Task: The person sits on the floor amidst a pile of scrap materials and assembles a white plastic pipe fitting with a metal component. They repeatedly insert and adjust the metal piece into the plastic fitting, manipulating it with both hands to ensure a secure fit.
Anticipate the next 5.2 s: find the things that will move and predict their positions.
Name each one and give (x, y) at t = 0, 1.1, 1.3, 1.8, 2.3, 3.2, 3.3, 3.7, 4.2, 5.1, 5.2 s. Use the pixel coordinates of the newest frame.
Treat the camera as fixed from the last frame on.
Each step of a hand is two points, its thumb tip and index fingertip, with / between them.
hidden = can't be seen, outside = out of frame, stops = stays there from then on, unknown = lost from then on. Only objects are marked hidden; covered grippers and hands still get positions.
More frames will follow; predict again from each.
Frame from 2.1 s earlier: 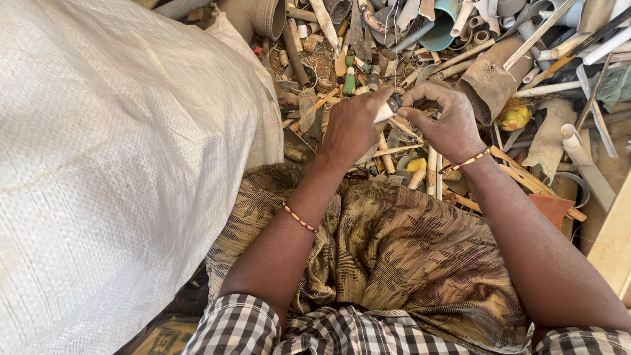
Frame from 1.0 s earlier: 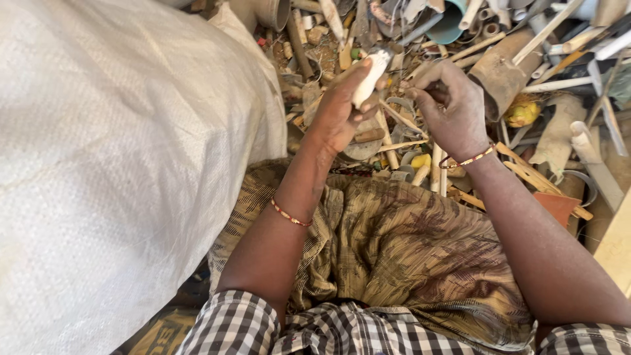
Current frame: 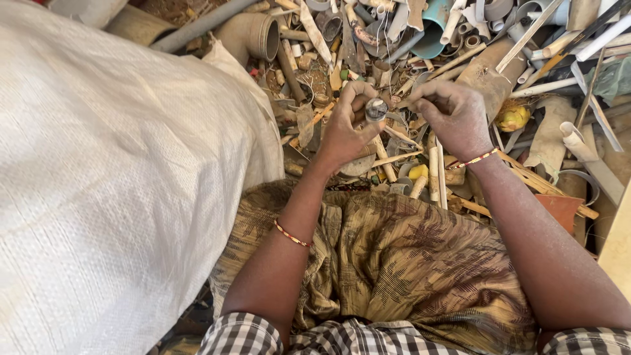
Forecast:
short white plastic pipe fitting with a black-wrapped end: (376, 110) (403, 125) (409, 118) (407, 115) (410, 110) (409, 121) (412, 118) (413, 114) (394, 124) (390, 114) (394, 108)
left hand: (386, 124)/(375, 92) (374, 106)/(376, 104) (350, 101)/(353, 101) (376, 116)/(380, 106) (377, 116)/(376, 109) (366, 108)/(369, 102) (366, 107)/(371, 101) (381, 114)/(386, 103) (378, 115)/(381, 106) (330, 90)/(351, 76) (328, 89)/(360, 83)
right hand: (415, 102)/(413, 99) (403, 133)/(388, 108) (406, 127)/(399, 108) (405, 117)/(405, 110) (409, 114)/(412, 102) (411, 134)/(413, 114) (413, 131)/(416, 109) (412, 130)/(416, 106) (388, 142)/(389, 117) (391, 118)/(388, 105) (397, 114)/(393, 100)

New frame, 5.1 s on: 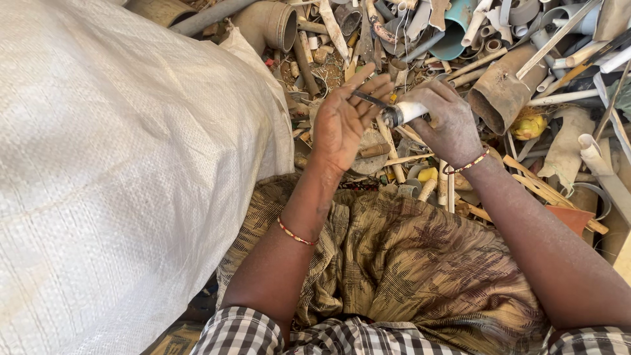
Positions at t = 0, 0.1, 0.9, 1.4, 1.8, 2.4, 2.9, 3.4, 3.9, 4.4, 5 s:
short white plastic pipe fitting with a black-wrapped end: (407, 111) (412, 106) (414, 123) (398, 125) (402, 115) (415, 116) (419, 122) (412, 134) (418, 140) (410, 137) (411, 139)
left hand: (348, 83)/(370, 70) (346, 83)/(378, 78) (395, 112)/(396, 108) (372, 96)/(373, 98) (359, 93)/(376, 98) (395, 123)/(395, 103) (399, 118)/(400, 104) (382, 108)/(376, 98) (376, 98)/(385, 112) (385, 136)/(389, 129) (411, 142)/(396, 144)
right hand: (408, 116)/(406, 102) (415, 112)/(412, 98) (402, 134)/(394, 115) (397, 141)/(390, 110) (395, 129)/(396, 103) (404, 131)/(405, 110) (406, 133)/(413, 107) (406, 152)/(397, 121) (413, 160)/(400, 134) (408, 152)/(406, 124) (421, 148)/(403, 128)

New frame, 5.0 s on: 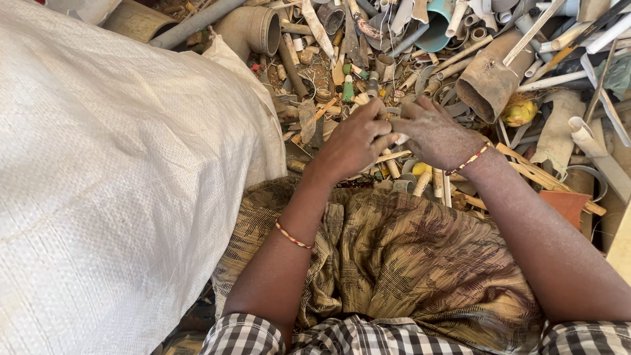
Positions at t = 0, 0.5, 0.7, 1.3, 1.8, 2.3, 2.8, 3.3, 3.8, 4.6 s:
short white plastic pipe fitting with a black-wrapped end: (399, 137) (412, 128) (410, 128) (402, 103) (396, 122) (400, 124) (403, 140) (403, 127) (389, 118) (408, 124)
left hand: (398, 140)/(384, 143) (378, 113)/(381, 124) (373, 111)/(380, 120) (373, 105)/(374, 102) (377, 111)/(379, 103) (372, 108)/(377, 99) (379, 140)/(385, 130) (384, 112)/(379, 117) (363, 96)/(362, 98) (330, 89)/(327, 78)
right hand: (410, 145)/(391, 126) (400, 119)/(407, 110) (402, 116)/(406, 100) (415, 111)/(389, 93) (383, 133)/(381, 113) (389, 142)/(385, 112) (397, 150)/(387, 129) (396, 142)/(388, 116) (393, 132)/(381, 100) (406, 139)/(392, 113)

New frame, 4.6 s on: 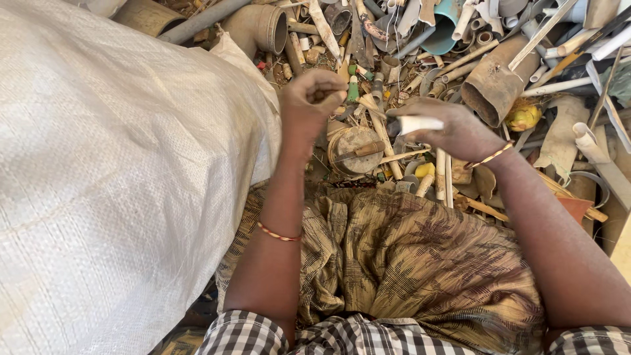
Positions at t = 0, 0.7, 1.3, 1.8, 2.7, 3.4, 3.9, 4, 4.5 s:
short white plastic pipe fitting with a black-wrapped end: (415, 124) (429, 116) (417, 108) (446, 137) (441, 132) (420, 139) (438, 111) (432, 107) (423, 112)
left hand: (339, 88)/(336, 77) (391, 127)/(399, 113) (401, 143)/(402, 142) (427, 151)/(416, 160) (421, 154)/(417, 154) (404, 143)/(388, 153) (401, 134)/(385, 154) (407, 138)/(391, 156) (412, 152)/(404, 166)
right hand: (412, 139)/(399, 113) (432, 124)/(434, 97) (391, 99)/(404, 102) (453, 73)/(461, 98) (428, 93)/(428, 99) (406, 135)/(416, 133) (411, 116)/(418, 117) (413, 110)/(418, 110) (435, 115)/(435, 99)

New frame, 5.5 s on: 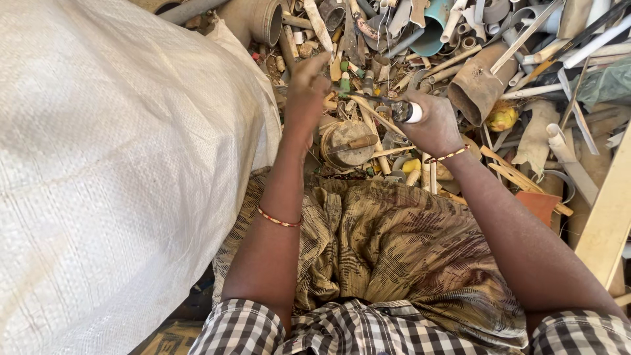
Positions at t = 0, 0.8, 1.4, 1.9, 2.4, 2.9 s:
short white plastic pipe fitting with a black-wrapped end: (408, 112) (400, 108) (394, 120) (403, 134) (431, 96) (432, 78)
left hand: (323, 80)/(331, 72) (383, 117)/(381, 104) (368, 119)/(374, 111) (378, 130)/(385, 128) (396, 105)/(408, 121) (399, 99)/(412, 104)
right hand: (396, 112)/(400, 111) (413, 116)/(408, 92) (388, 136)/(392, 108) (398, 155)/(391, 128) (444, 97)/(424, 84) (435, 65)/(424, 77)

